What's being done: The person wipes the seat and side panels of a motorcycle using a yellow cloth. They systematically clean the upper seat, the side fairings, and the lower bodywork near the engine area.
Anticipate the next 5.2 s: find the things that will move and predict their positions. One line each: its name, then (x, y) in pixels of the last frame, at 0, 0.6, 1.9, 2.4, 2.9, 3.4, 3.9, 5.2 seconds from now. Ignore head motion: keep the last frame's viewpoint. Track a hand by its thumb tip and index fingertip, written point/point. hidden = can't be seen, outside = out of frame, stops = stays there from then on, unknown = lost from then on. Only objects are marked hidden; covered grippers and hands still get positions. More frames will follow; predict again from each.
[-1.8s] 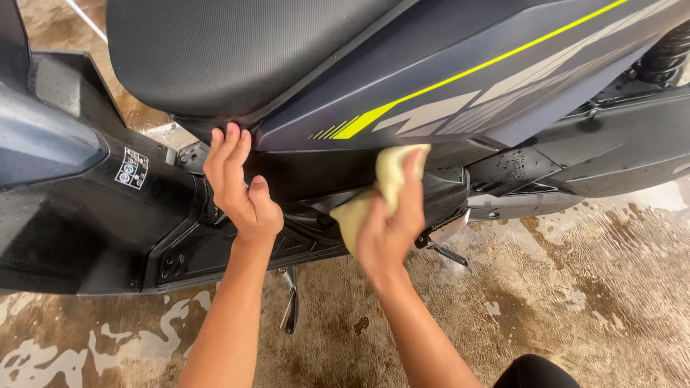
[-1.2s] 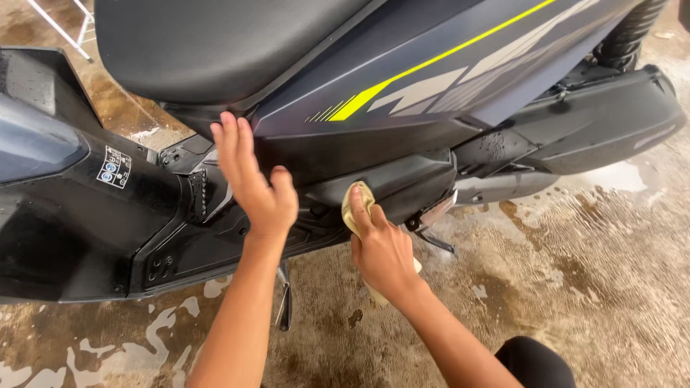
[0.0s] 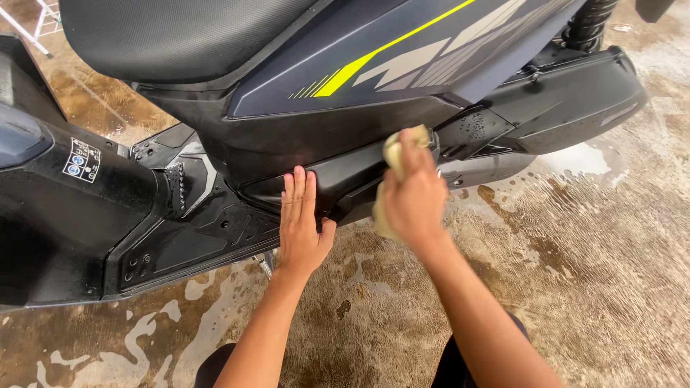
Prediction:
yellow cloth: (397, 167) (427, 161) (378, 195) (374, 181) (367, 185) (349, 211) (379, 168) (302, 217)
left hand: (321, 218)/(308, 174) (321, 219)/(310, 173) (333, 206)/(344, 163) (321, 202)/(336, 168) (308, 194)/(325, 170) (304, 195)/(328, 171) (308, 208)/(327, 179) (288, 230)/(285, 201)
right hand: (402, 168)/(411, 129) (425, 161)/(434, 129) (398, 206)/(390, 165) (377, 194)/(369, 164) (366, 213)/(362, 176) (364, 215)/(356, 184) (367, 190)/(376, 147) (315, 212)/(306, 174)

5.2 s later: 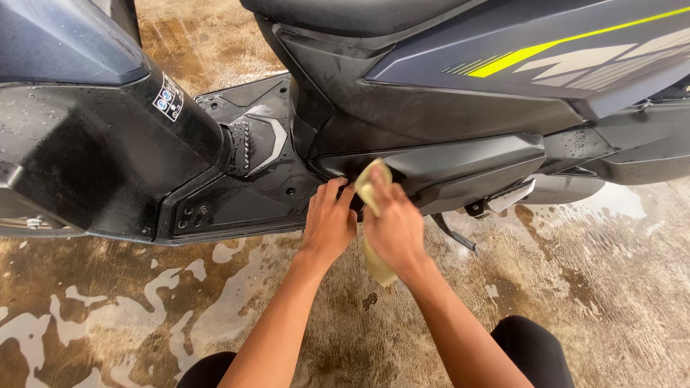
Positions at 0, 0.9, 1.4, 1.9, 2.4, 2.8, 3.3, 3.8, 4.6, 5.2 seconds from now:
yellow cloth: (372, 199) (332, 182) (342, 173) (387, 193) (403, 208) (427, 199) (454, 192) (403, 206) (450, 197) (438, 213)
left hand: (347, 212)/(351, 182) (298, 186)/(305, 180) (298, 192)/(305, 187) (317, 192)/(323, 188) (356, 207)/(364, 198) (402, 198)/(404, 184) (410, 172)/(412, 159) (406, 170)/(412, 156) (403, 170)/(405, 168) (403, 170)/(405, 167)
right hand: (385, 198)/(386, 157) (334, 206)/(326, 163) (338, 188)/(328, 149) (392, 216)/(376, 176) (413, 221)/(400, 193) (435, 215)/(429, 182) (440, 209)/(442, 178) (405, 230)/(415, 191) (453, 206)/(474, 166) (447, 209)/(464, 169)

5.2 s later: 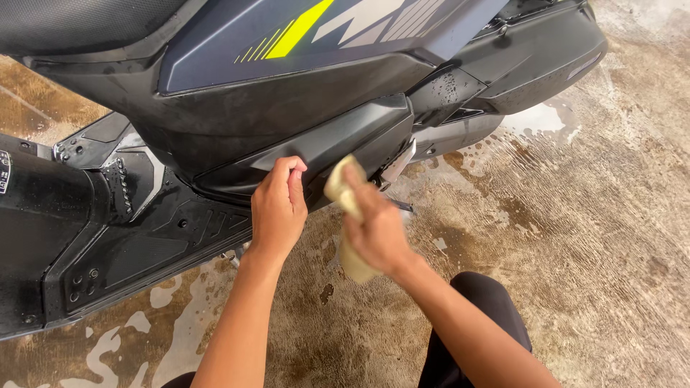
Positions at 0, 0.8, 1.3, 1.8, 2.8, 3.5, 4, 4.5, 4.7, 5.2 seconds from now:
yellow cloth: (346, 205) (368, 225) (372, 207) (369, 182) (327, 214) (338, 212) (346, 193) (337, 214) (355, 195) (398, 160)
left hand: (298, 169)/(300, 166) (295, 167)/(298, 166) (300, 168)/(302, 166) (305, 168)/(305, 164) (309, 178)/(312, 164) stops
right hand: (358, 197)/(358, 153) (372, 206)/(369, 166) (371, 209)/(379, 173) (366, 210)/(381, 178) (332, 228)/(317, 197) (344, 227)/(329, 202) (345, 209)/(341, 181) (343, 222)/(329, 201) (349, 204)/(357, 181) (393, 165)/(413, 131)

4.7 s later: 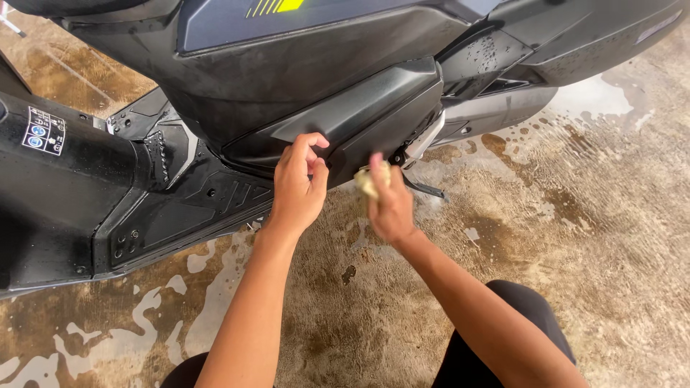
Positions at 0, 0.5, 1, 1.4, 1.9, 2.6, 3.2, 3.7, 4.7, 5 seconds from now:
yellow cloth: (371, 180) (412, 142) (384, 138) (436, 101) (427, 89) (413, 69) (456, 62) (479, 77) (492, 51) (448, 84)
left hand: (321, 161)/(324, 144) (323, 160)/(323, 144) (357, 134)/(360, 121) (368, 112)/(382, 89) (371, 111)/(378, 78) (376, 109)/(374, 83) (398, 93)/(389, 81) (401, 87)/(384, 87) (384, 89)/(373, 90) (395, 87)/(388, 89)
right hand: (365, 189)/(372, 165) (408, 147)/(429, 111) (389, 169)/(396, 111) (426, 133)/(434, 66) (423, 127)/(429, 56) (425, 100)/(391, 54) (469, 86)/(441, 41) (475, 94)/(460, 50) (488, 75)/(488, 26) (451, 106)/(434, 60)

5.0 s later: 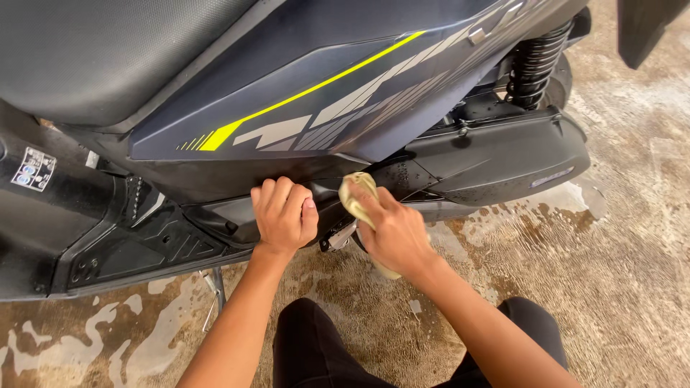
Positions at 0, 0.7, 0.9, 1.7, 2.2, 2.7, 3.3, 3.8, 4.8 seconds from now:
yellow cloth: (361, 202) (343, 195) (412, 189) (414, 189) (417, 177) (387, 178) (379, 208) (384, 234) (429, 163)
left hand: (312, 199)/(307, 200) (317, 194)/(308, 195) (322, 190)/(313, 192) (350, 196)/(337, 197) (349, 197)/(338, 196) (352, 195)/(339, 196) (351, 199)/(339, 198) (349, 195)/(338, 197) (344, 199)/(332, 200)
right hand: (362, 219)/(351, 181) (355, 219)/(339, 184) (409, 197)/(397, 166) (406, 201)/(407, 158) (413, 204)/(415, 162) (388, 204)/(384, 166) (383, 226)/(373, 185) (376, 204)/(367, 176) (431, 189)/(424, 151)

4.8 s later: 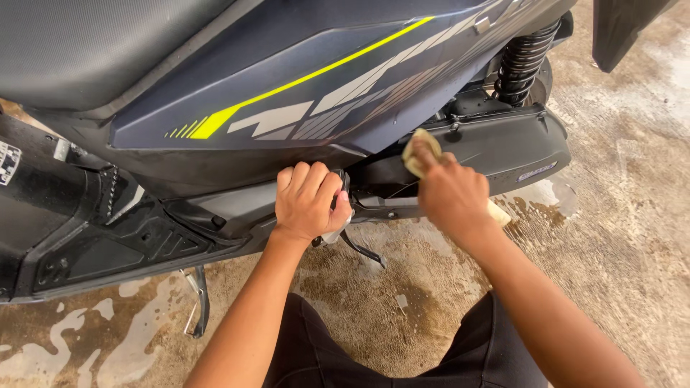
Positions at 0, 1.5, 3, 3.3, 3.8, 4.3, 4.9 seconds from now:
yellow cloth: (423, 156) (415, 162) (380, 170) (363, 180) (420, 218) (425, 184) (477, 173)
left hand: (344, 191)/(332, 192) (357, 178)/(346, 192) (361, 197)/(339, 194) stops
right hand: (425, 181)/(418, 145) (418, 177)/(405, 150) (396, 186)/(376, 160) (371, 194)/(362, 177) (369, 186)/(358, 177) (424, 176)/(414, 148) (479, 185)/(481, 148)

